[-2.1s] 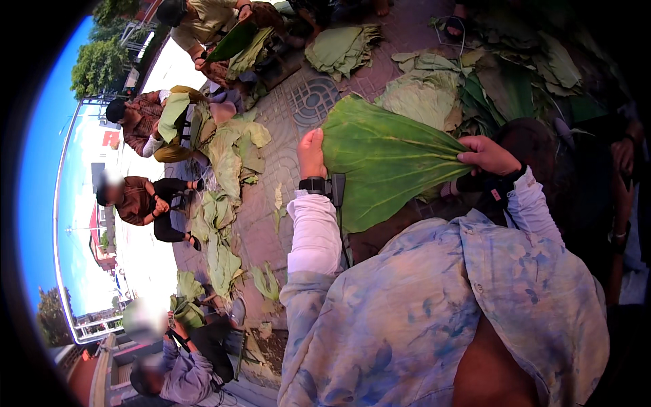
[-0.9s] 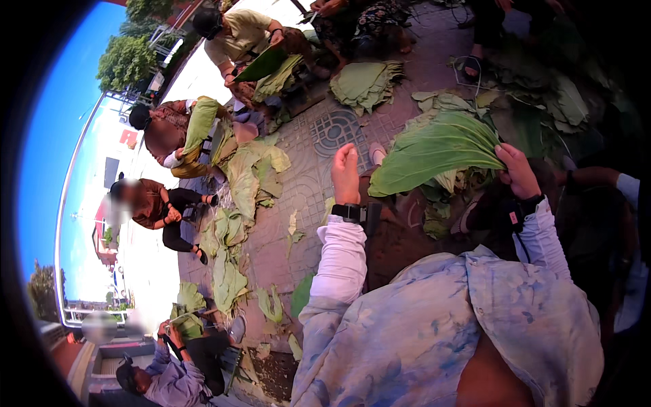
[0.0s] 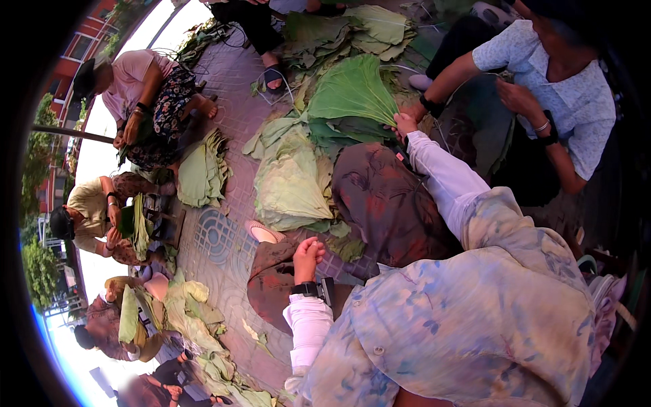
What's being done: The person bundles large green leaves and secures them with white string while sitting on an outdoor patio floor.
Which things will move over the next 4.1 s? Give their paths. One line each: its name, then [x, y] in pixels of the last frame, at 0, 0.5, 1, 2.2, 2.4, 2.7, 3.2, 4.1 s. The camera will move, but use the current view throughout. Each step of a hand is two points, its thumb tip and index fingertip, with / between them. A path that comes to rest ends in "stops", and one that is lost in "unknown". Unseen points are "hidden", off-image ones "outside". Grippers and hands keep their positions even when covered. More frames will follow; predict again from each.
large green veined leaf: [353, 94] [352, 113] [349, 105] stops
wrinkled yellow-green leaf: [292, 181] [292, 181] [292, 181] [292, 181] [286, 184] [285, 189] [271, 224] [272, 205]
left hand: [316, 242]/[317, 238] [322, 241]/[323, 236] [322, 235]/[322, 231] [310, 235]/[313, 230] [309, 235]/[310, 230] [305, 234]/[305, 229] [286, 236]/[288, 227] [300, 232]/[300, 222]
right hand: [394, 111]/[390, 116] [390, 126]/[388, 129] [372, 110]/[367, 106] [326, 212]/[330, 210] [319, 207]/[323, 206] [317, 194]/[312, 190] [322, 254]/[308, 245] [314, 210]/[312, 212]

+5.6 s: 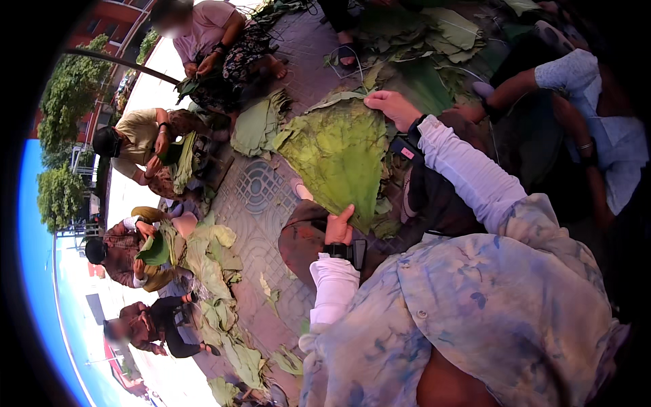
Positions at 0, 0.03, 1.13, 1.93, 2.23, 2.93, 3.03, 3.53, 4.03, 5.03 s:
wrinkled yellow-green leaf: [338, 155] [338, 154] [343, 172] [349, 156] [340, 168] [340, 206] [340, 212] [339, 207] [337, 211] [335, 214]
left hand: [351, 208]/[346, 197] [350, 208]/[345, 196] [358, 209]/[357, 201] [355, 213]/[351, 204] [356, 211]/[354, 202] [336, 197]/[334, 188] [336, 197]/[334, 188] [338, 197]/[331, 189] [330, 198]/[328, 191] [319, 200]/[318, 193]
right hand: [366, 101]/[363, 104] [366, 100]/[363, 104] [360, 103]/[358, 96] [358, 106]/[360, 113] [352, 117]/[354, 119] [347, 156]/[361, 155] [346, 160]/[357, 160] [346, 161]/[361, 159] [347, 161]/[360, 160] [345, 168]/[353, 170]

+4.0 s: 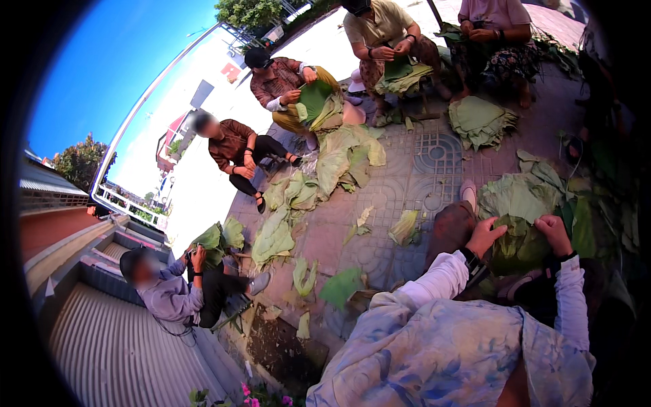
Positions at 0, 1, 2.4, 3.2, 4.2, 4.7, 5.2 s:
wrinkled yellow-green leaf: [519, 244] [516, 247] [512, 267] [515, 251] [509, 217] [501, 217] [542, 216]
left hand: [506, 229]/[507, 222] [501, 221]/[501, 215] [508, 255]/[509, 249] [509, 233]/[515, 239] [483, 207]/[500, 210] [471, 201]/[490, 203] [475, 206]/[487, 209]
right hand: [538, 223]/[544, 232] [536, 225]/[537, 232] [519, 231]/[521, 223] [524, 225]/[527, 231] [539, 237]/[539, 236] [520, 268]/[517, 265] [576, 256]/[573, 252]

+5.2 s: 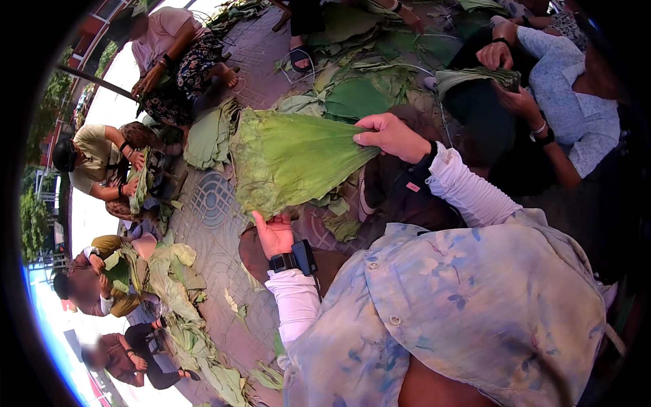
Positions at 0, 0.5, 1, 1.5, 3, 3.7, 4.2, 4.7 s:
wrinkled yellow-green leaf: [293, 158] [362, 54] [370, 104] stops
blue-green leaf with pale underside: [303, 144] [303, 144] [303, 144] [303, 144] [297, 154] [289, 157] [293, 178] [290, 182]
left hand: [253, 215]/[264, 203] [269, 208]/[279, 199] [280, 202]/[291, 195] [287, 199]/[295, 193] [301, 197]/[308, 193] [295, 198]/[303, 194] [289, 200]/[287, 192] [291, 199]/[289, 188]
right hand: [360, 136]/[355, 137] [402, 88]/[401, 89] [396, 125]/[400, 125] [380, 78]/[380, 77] [329, 174]/[330, 171] [318, 161]/[311, 153] [311, 206]/[305, 204] [308, 200]/[307, 201]

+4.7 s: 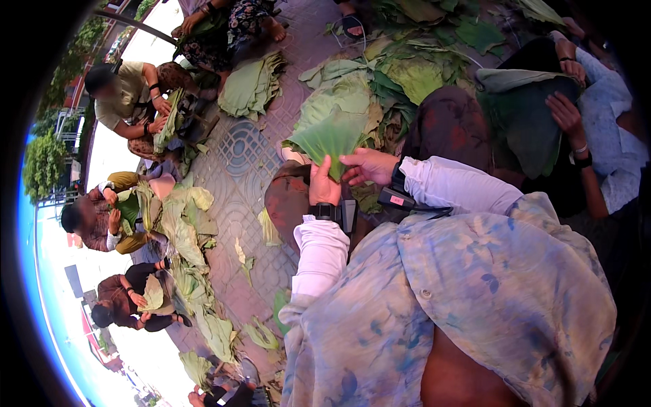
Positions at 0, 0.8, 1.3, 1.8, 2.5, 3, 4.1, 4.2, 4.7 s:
blue-green leaf with pale underside: [329, 139] [333, 139] [324, 148] [358, 142] [352, 187] [345, 221] [404, 125] [418, 78] [437, 36]
left hand: [326, 157]/[325, 146] [332, 154]/[337, 146] [292, 160]/[305, 147] [298, 166]/[300, 160] [330, 166]/[317, 158] [325, 157]/[335, 152] [303, 169]/[310, 164] [306, 165]/[315, 161] [325, 165]/[331, 163]
right hand: [343, 161]/[341, 162] [350, 153]/[344, 145] [392, 159]/[387, 157] [408, 132]/[402, 125] [405, 160]/[384, 146] [411, 190]/[389, 189] [391, 108]/[392, 107] [396, 67]/[401, 70] [443, 88]/[449, 88]

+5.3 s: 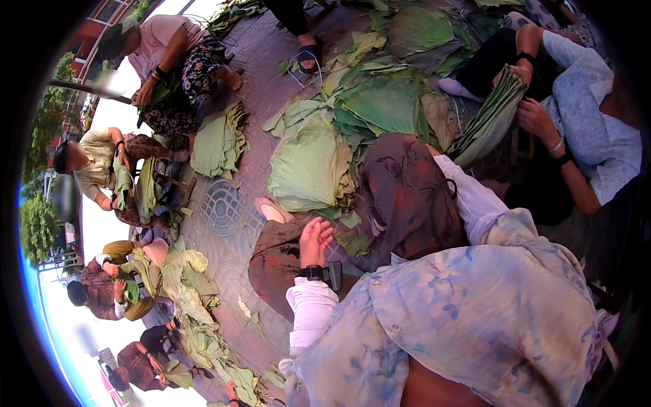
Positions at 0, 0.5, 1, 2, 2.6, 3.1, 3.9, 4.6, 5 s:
left hand: [317, 223]/[320, 218] [304, 224]/[307, 217] [296, 226]/[298, 218] [297, 223]/[299, 215] [297, 224]/[300, 216] [296, 225]/[300, 216] [293, 234]/[296, 225] [288, 237]/[292, 228] [288, 240]/[290, 231]
right hand: [414, 146]/[412, 146] [449, 180]/[451, 179] [456, 137]/[450, 135] [426, 184]/[417, 179] [416, 189]/[409, 184] [429, 174]/[422, 170] stops

